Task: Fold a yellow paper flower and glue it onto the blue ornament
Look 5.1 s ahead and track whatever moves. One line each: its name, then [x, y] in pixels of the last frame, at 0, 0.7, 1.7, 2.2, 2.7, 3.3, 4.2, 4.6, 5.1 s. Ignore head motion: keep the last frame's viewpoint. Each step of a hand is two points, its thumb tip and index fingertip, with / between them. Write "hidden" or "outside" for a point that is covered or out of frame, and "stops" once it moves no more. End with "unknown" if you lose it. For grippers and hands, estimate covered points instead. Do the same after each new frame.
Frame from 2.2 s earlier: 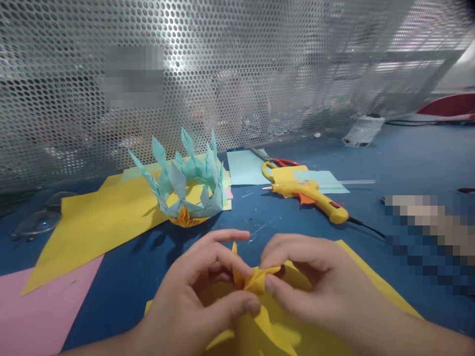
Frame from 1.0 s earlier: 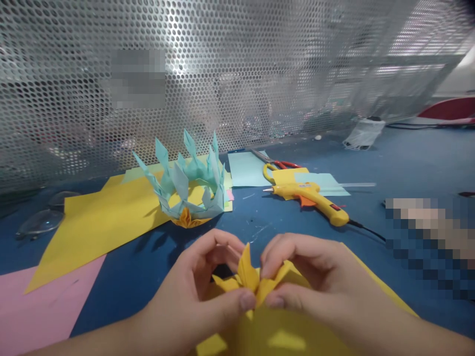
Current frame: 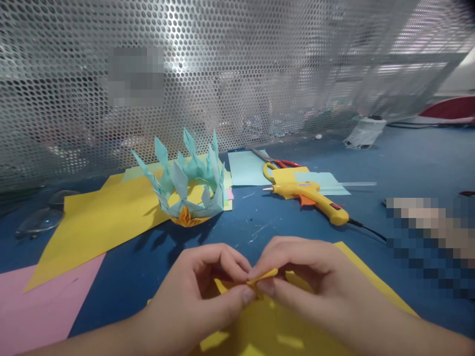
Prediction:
folded yellow paper flower: [254, 281] [250, 287] [256, 297] [252, 274] [253, 277] [249, 280] [242, 272] [241, 272] [240, 269]
left hand: [269, 289]/[250, 295] [264, 271]/[249, 273] [268, 283]/[257, 287] [256, 273]/[255, 257] [248, 270]/[254, 277] [245, 281]/[255, 300] [244, 289]/[249, 313] [243, 279]/[258, 298] [241, 276]/[258, 292]
right hand: [269, 277]/[261, 290] [275, 269]/[248, 276] [277, 284]/[264, 295] [296, 273]/[275, 286] [283, 275]/[274, 299] [275, 276]/[283, 288] [268, 279]/[257, 288] [265, 274]/[256, 281] [263, 286]/[265, 297]

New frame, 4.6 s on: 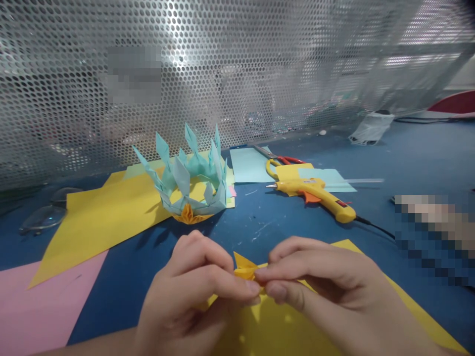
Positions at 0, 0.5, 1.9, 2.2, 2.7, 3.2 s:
folded yellow paper flower: [246, 270] [244, 267] [249, 281] [244, 272] [247, 273] [247, 293]
left hand: [248, 277]/[264, 297] [245, 275]/[263, 291] [242, 276]/[252, 297] [243, 281]/[253, 303] [253, 281]/[259, 306] [255, 304]/[266, 319]
right hand: [270, 273]/[261, 280] [268, 284]/[270, 296] [263, 287]/[269, 296] [260, 292]/[269, 294] [283, 276]/[281, 305] [278, 281]/[289, 298]

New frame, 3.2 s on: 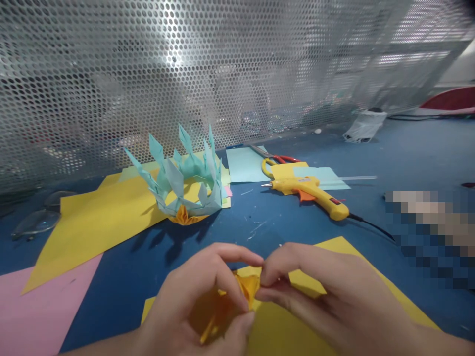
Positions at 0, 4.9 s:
left hand: [247, 305]/[256, 319] [246, 302]/[258, 309]
right hand: [271, 281]/[280, 297] [276, 300]/[280, 313]

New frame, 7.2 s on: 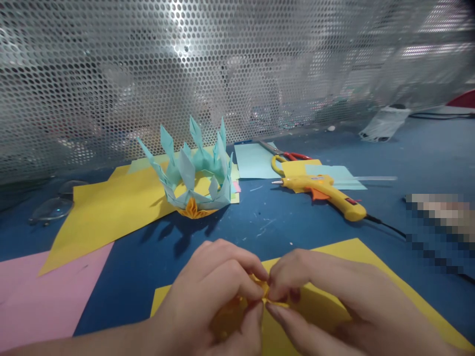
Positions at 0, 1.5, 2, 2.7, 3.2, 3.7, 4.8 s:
folded yellow paper flower: [260, 292] [263, 272] [264, 273] [261, 275] [260, 266] [257, 276] [258, 280]
left hand: [255, 296]/[270, 318] [274, 283]/[275, 268] [272, 275]/[272, 272] [267, 278]/[276, 282] [271, 268]/[266, 273] [265, 255]/[260, 261] [275, 265]/[267, 255]
right hand: [292, 300]/[292, 317] [277, 276]/[294, 279] [272, 269]/[274, 273] [291, 269]/[275, 277] [285, 270]/[274, 275] [284, 261]/[269, 272] [280, 256]/[266, 256]

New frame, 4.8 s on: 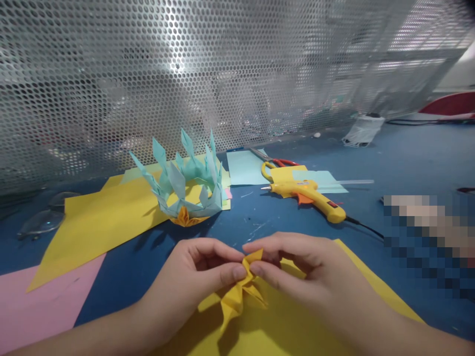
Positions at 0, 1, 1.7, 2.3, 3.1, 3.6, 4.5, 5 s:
folded yellow paper flower: [244, 283] [245, 302] [245, 295] [251, 297] [244, 295] [246, 297] [262, 296] [248, 255]
left hand: [260, 268]/[253, 259] [269, 292]/[254, 281] [261, 270]/[254, 256] [260, 285]/[257, 270] [255, 267]/[243, 266] [257, 268]/[256, 272] [279, 295]/[267, 298] [264, 265]/[247, 274]
right hand: [265, 259]/[252, 260] [266, 272]/[261, 282] [268, 264]/[254, 278] [274, 269]/[261, 270] [266, 268]/[260, 275] [272, 273]/[262, 285] [287, 280]/[266, 291] [262, 270]/[260, 275]

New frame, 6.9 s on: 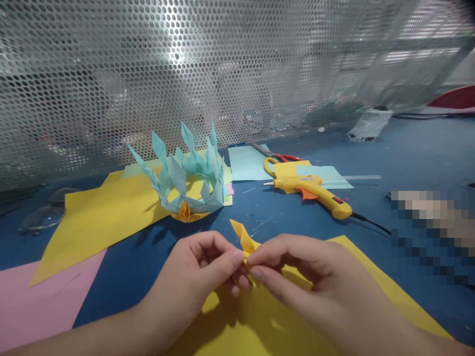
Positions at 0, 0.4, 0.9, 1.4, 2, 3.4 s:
folded yellow paper flower: [247, 247] [248, 246] [248, 247] [250, 244] [254, 250] [257, 244]
left hand: [261, 247]/[252, 266] [263, 251]/[256, 261] [266, 265]/[255, 269] [266, 265]/[258, 264] [268, 266]/[257, 272] [257, 275]/[263, 257]
right hand: [267, 264]/[260, 274] [264, 257]/[262, 261] [269, 267]/[264, 273] [271, 263]/[267, 268] [263, 272]/[285, 267] [277, 260]/[274, 280]

